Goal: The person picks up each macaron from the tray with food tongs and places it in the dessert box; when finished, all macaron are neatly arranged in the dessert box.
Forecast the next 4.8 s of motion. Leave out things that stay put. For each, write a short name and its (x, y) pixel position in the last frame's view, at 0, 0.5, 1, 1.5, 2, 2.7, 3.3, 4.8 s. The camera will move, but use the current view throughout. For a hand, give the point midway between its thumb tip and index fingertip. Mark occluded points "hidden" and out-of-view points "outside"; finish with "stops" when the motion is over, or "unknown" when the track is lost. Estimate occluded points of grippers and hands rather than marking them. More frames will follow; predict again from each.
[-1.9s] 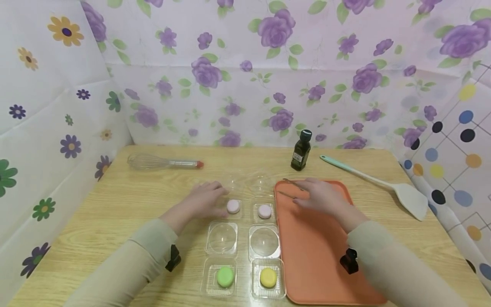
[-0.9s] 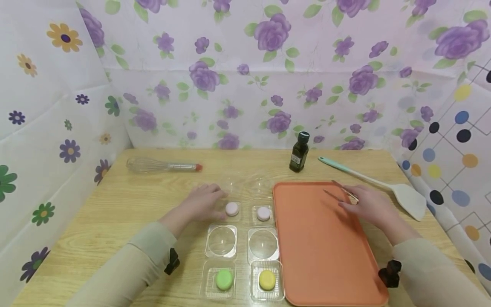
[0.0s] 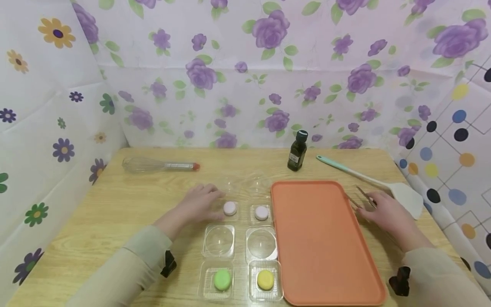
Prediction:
metal food tongs: (377, 217) (381, 228) (383, 231) (385, 232) (392, 239) stops
left hand: (223, 204) (223, 203) (223, 204) (223, 203) (222, 199) (235, 185) (245, 179) (251, 183)
right hand: (355, 201) (355, 204) (357, 205) (359, 204) (352, 194) (308, 186) (279, 181) (261, 178)

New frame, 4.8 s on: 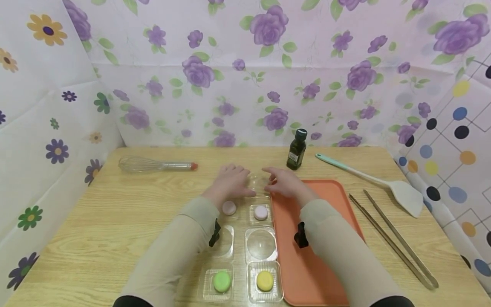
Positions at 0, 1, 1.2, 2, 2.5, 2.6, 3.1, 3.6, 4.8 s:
right hand: (260, 177) (261, 178) (262, 177) (265, 177) (263, 177) (263, 177) (268, 167) (266, 171) (264, 187)

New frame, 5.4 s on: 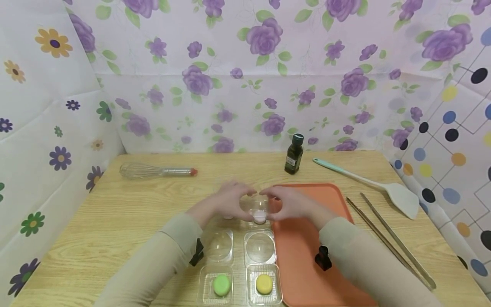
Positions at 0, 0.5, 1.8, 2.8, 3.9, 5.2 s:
clear plastic domed lid: (260, 248) (260, 248) (260, 248) (260, 248) (260, 247) (263, 233)
left hand: (252, 203) (251, 209) (250, 208) (243, 218) (246, 240) (250, 229)
right hand: (260, 204) (259, 209) (259, 207) (271, 210) (267, 239) (268, 226)

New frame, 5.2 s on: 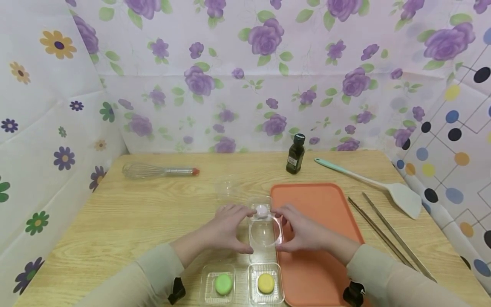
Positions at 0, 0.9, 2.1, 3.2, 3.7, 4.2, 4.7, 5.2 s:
clear plastic domed lid: (265, 233) (261, 224) (262, 231) (264, 245) (265, 268) (264, 276) stops
left hand: (252, 229) (252, 220) (255, 228) (257, 243) (255, 265) stops
right hand: (270, 226) (266, 219) (268, 216) (271, 243) (270, 267) (267, 272) stops

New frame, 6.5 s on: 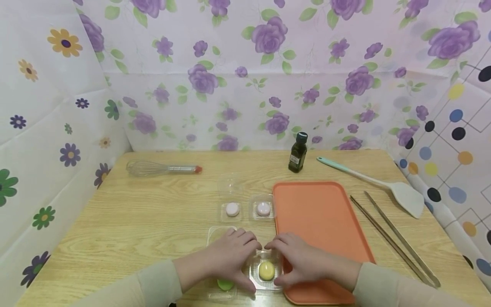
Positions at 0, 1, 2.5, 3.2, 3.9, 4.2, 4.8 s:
clear plastic domed lid: (219, 238) (219, 238) (223, 239) (224, 231) (222, 227) stops
left hand: (255, 265) (218, 233) (215, 235) (218, 227) stops
right hand: (266, 261) (237, 235) (232, 235) (233, 224) (229, 221) (230, 213) (231, 213)

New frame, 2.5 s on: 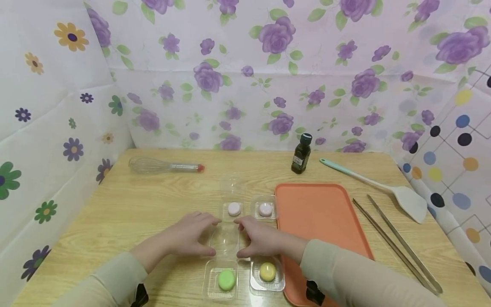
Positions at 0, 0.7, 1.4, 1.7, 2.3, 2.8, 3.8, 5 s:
clear plastic domed lid: (225, 239) (227, 231) (225, 226) (226, 226) (229, 225) (231, 233) (225, 265) (225, 270)
left hand: (216, 234) (220, 226) (221, 223) (221, 223) (223, 224) (226, 228) (220, 260) (219, 266)
right hand: (233, 235) (235, 223) (231, 221) (233, 212) (233, 212) (235, 224) (229, 261) (228, 267)

